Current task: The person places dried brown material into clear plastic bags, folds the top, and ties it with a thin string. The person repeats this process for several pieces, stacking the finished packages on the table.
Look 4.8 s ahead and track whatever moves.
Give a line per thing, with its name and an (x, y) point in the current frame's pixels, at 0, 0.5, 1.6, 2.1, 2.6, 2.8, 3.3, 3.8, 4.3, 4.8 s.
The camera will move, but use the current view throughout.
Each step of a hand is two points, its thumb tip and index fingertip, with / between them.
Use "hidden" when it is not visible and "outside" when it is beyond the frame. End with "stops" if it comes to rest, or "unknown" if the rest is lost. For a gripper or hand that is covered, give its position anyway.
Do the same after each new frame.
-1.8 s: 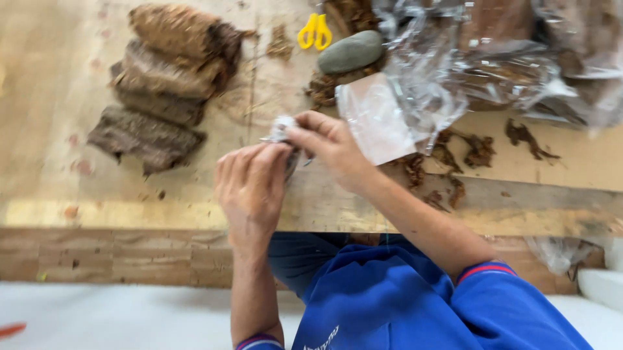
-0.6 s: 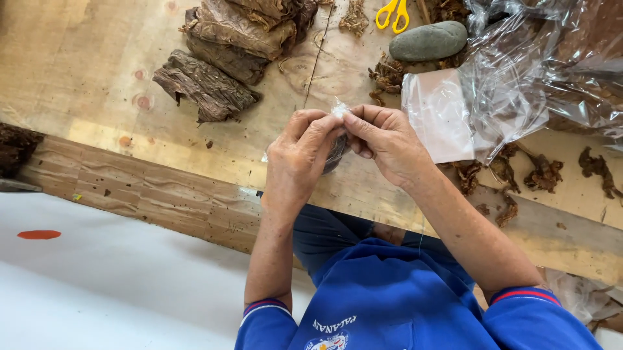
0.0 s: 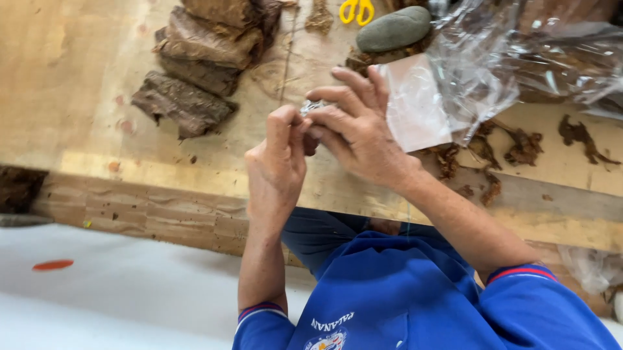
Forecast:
tied plastic package of dried leaves: (310, 134) (398, 148) hidden hidden hidden hidden hidden hidden hidden hidden
clear plastic bag: (472, 76) (472, 76) (472, 76) (472, 76) (472, 76) (472, 76) (474, 76) (511, 136) (429, 95) (404, 168)
left hand: (300, 127)/(297, 118) (359, 184)/(343, 95) (339, 156)/(338, 140) (338, 157)/(338, 139) (342, 158)/(341, 139) (342, 161)/(340, 142) (343, 156)/(342, 142) (395, 125)/(400, 93) (334, 109)/(336, 112) (292, 114)/(293, 108)
right hand: (311, 127)/(306, 120) (402, 113)/(385, 111) unknown

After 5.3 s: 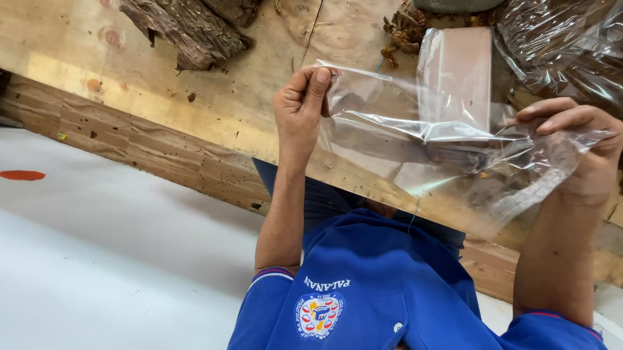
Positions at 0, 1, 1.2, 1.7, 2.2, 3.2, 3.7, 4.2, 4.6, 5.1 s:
clear plastic bag: (448, 146) (394, 117) (377, 134) (352, 107) (367, 99) (410, 93) (413, 95) (408, 101) (415, 105) (417, 116)
left hand: (324, 75)/(336, 74) (295, 87)/(300, 92) (276, 82)/(291, 103) (320, 56)/(325, 59) (405, 138)/(412, 132) (424, 165)/(431, 167) (408, 166)/(428, 170) (399, 168)/(419, 171) (409, 186)/(409, 163) (400, 183)/(403, 168)
right hand: (549, 142)/(541, 128) (489, 125)/(493, 129) (468, 122)/(470, 131) (450, 153)/(454, 141) (422, 128)/(418, 130) (431, 158)/(430, 150) (427, 161)/(432, 151) (428, 157)/(423, 154) (412, 164)/(417, 177) (398, 179)/(405, 179)

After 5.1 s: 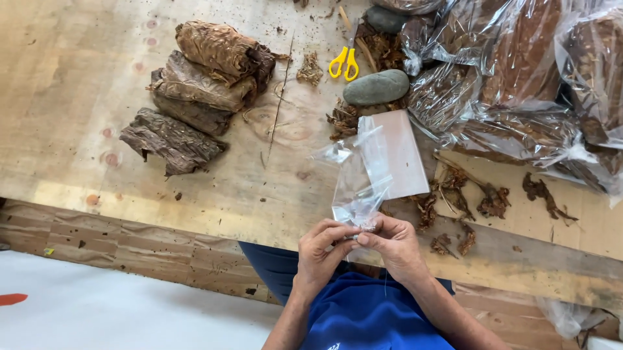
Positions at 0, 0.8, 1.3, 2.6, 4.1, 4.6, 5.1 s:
clear plastic bag: (358, 185) (349, 205) (358, 190) (342, 208) (341, 195) (362, 176) (350, 181)
left hand: (359, 241)/(357, 228) (311, 213)/(315, 215) (342, 226)/(347, 204) (308, 195)/(316, 201) (365, 230)/(375, 213) (379, 238)/(377, 230) (336, 207)/(340, 207)
right hand: (359, 238)/(366, 237) (352, 254)/(353, 248) (398, 196)/(394, 197) (355, 218)/(355, 201) (371, 204)/(356, 188) (370, 168)/(360, 151) (369, 151)/(335, 146)

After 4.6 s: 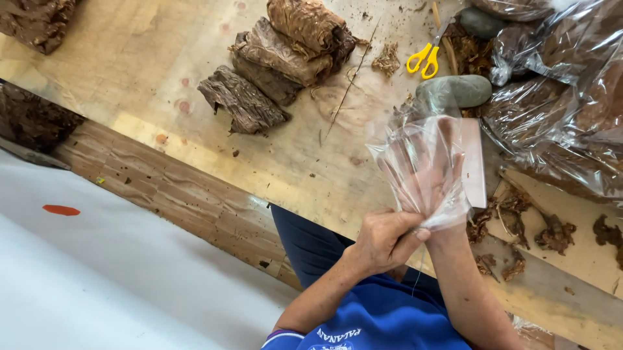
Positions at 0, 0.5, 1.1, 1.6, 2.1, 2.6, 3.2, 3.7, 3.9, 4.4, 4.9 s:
clear plastic bag: (423, 170) (409, 172) (387, 173) (372, 155) (367, 150) (379, 153) (432, 112) (472, 87) (473, 94) (479, 101) (414, 108)
dark folded bundle of dried leaves: (243, 100) (243, 100) (243, 100) (243, 100) (243, 100) (243, 100) (243, 100) (243, 100) (243, 100) (232, 93) (274, 135)
left hand: (428, 233)/(427, 225) (390, 193)/(393, 195) (355, 121)/(357, 132) (339, 120)/(349, 123) (370, 178)/(369, 164) (355, 167)/(367, 163) (329, 161)/(324, 145) (211, 128)/(210, 128) (207, 93)/(216, 125) (235, 91)/(206, 86) (276, 143)/(255, 113)
right hand: (432, 164)/(424, 146) (435, 147)/(403, 134) (412, 184)/(392, 161) (400, 182)/(425, 149) (375, 184)/(411, 149) (401, 183)/(384, 174) (478, 143)/(478, 125) (521, 126)/(533, 127) (513, 130)/(533, 102) (516, 142)/(534, 113) (453, 121)/(442, 94)

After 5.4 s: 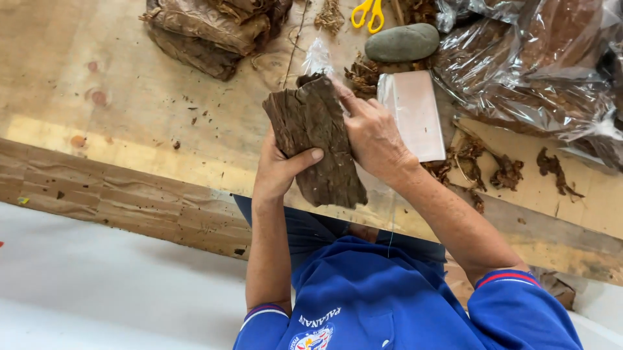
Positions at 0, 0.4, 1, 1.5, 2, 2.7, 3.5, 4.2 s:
clear plastic bag: (319, 63) (324, 84) (292, 51) (257, 75) (280, 94) (310, 101) (291, 119) (360, 131)
dark folded bundle of dried leaves: (315, 142) (288, 143) (303, 133) (292, 156) (299, 139) (319, 126) (298, 119) (368, 125)
left hand: (322, 154)/(299, 111) (293, 168)/(263, 135) (301, 142)/(281, 120) (304, 163)/(266, 114) (294, 137)/(261, 113) (270, 152)/(268, 149) (330, 174)/(310, 142) (311, 151)/(311, 144)
right hand: (350, 110)/(321, 85) (360, 107)/(327, 67) (297, 143)/(277, 136) (319, 137)/(320, 124) (327, 194)/(333, 128) (334, 154)/(354, 135) (323, 164)/(329, 158) (361, 183)/(361, 161)

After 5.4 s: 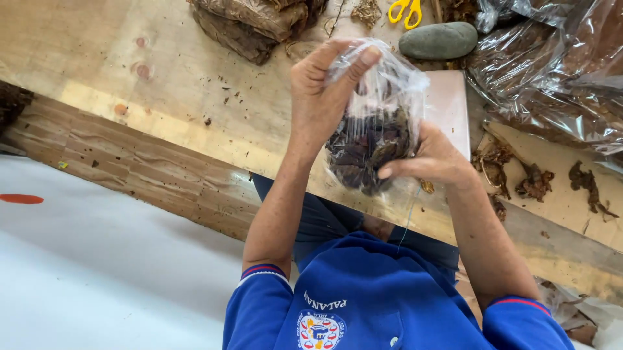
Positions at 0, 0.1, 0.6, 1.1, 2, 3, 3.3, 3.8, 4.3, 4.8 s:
clear plastic bag: (375, 117) (379, 115) (382, 96) (374, 108) (388, 125) (462, 215) (455, 222) (434, 227) (407, 208) (403, 138)
dark folded bundle of dried leaves: (368, 146) (370, 137) (360, 113) (361, 111) (376, 136) hidden hidden (390, 229) (381, 222) (380, 142)
left hand: (371, 59)/(374, 51) (388, 64)/(391, 51) (359, 105)/(341, 79) (383, 136)/(367, 88) (412, 119)/(414, 86) (503, 208)/(521, 195) (496, 225)/(507, 207) (489, 244)/(528, 221) (490, 159)/(505, 143) (383, 136)/(381, 89)
right hand: (379, 175)/(365, 136) (393, 131)/(378, 112) (451, 83)/(419, 70) (452, 99)/(427, 86) (476, 101)/(452, 77) (442, 213)/(418, 182) (440, 219)/(420, 185) (462, 167)/(423, 177) (424, 189)/(399, 172) (443, 112)/(423, 127)

